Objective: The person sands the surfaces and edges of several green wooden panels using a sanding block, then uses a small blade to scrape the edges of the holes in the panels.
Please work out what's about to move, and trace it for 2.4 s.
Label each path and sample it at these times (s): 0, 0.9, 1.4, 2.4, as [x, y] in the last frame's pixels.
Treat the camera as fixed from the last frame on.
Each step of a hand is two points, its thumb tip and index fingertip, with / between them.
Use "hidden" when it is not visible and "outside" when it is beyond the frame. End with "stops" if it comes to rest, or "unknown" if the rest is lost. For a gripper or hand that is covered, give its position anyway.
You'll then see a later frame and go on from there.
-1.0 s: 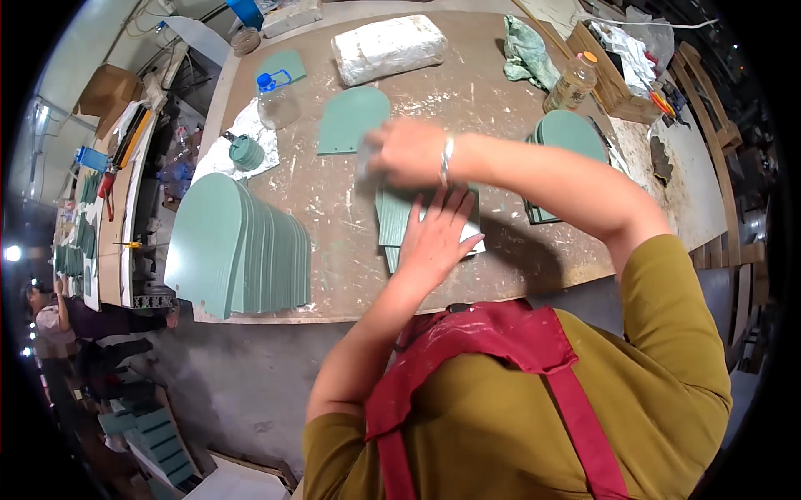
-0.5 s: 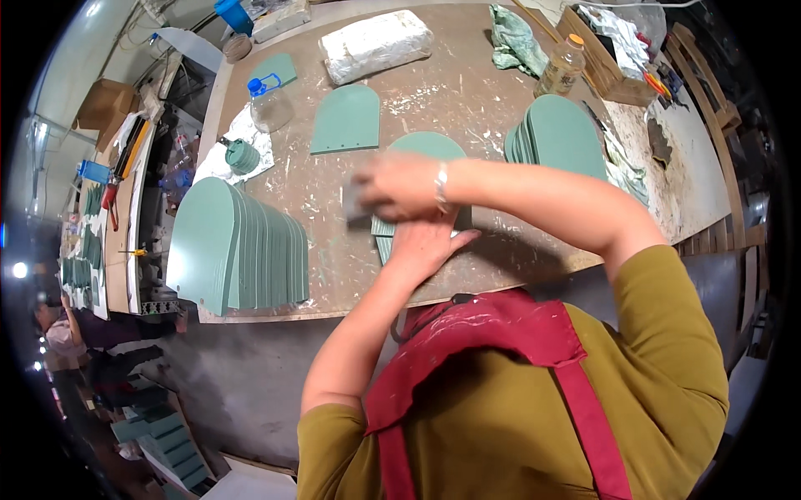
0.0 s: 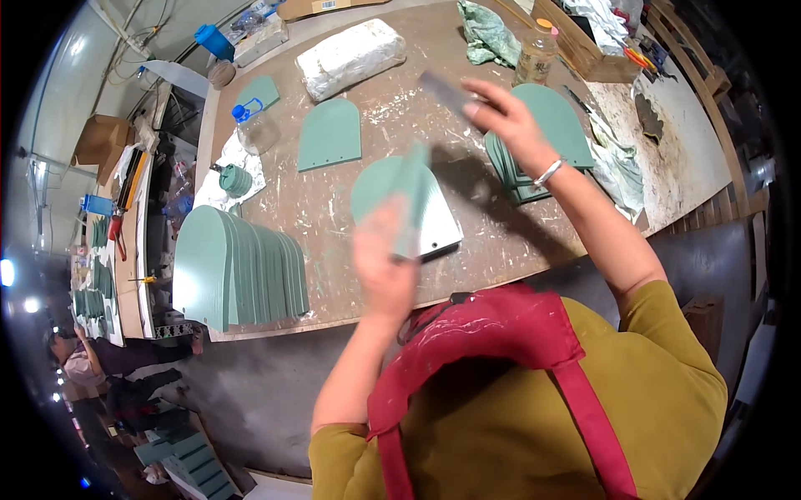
gray sanding block: [453, 96] [385, 133] [418, 255] [498, 180]
green arched wooden panel: [411, 203] [389, 210] [402, 206] [405, 186]
left hand: [416, 234]/[390, 198] [361, 229]/[349, 216] [370, 187]/[352, 167] [361, 177]/[353, 158]
right hand: [467, 108]/[457, 88] [396, 157]/[387, 132] [444, 273]/[416, 256] [509, 190]/[501, 167]

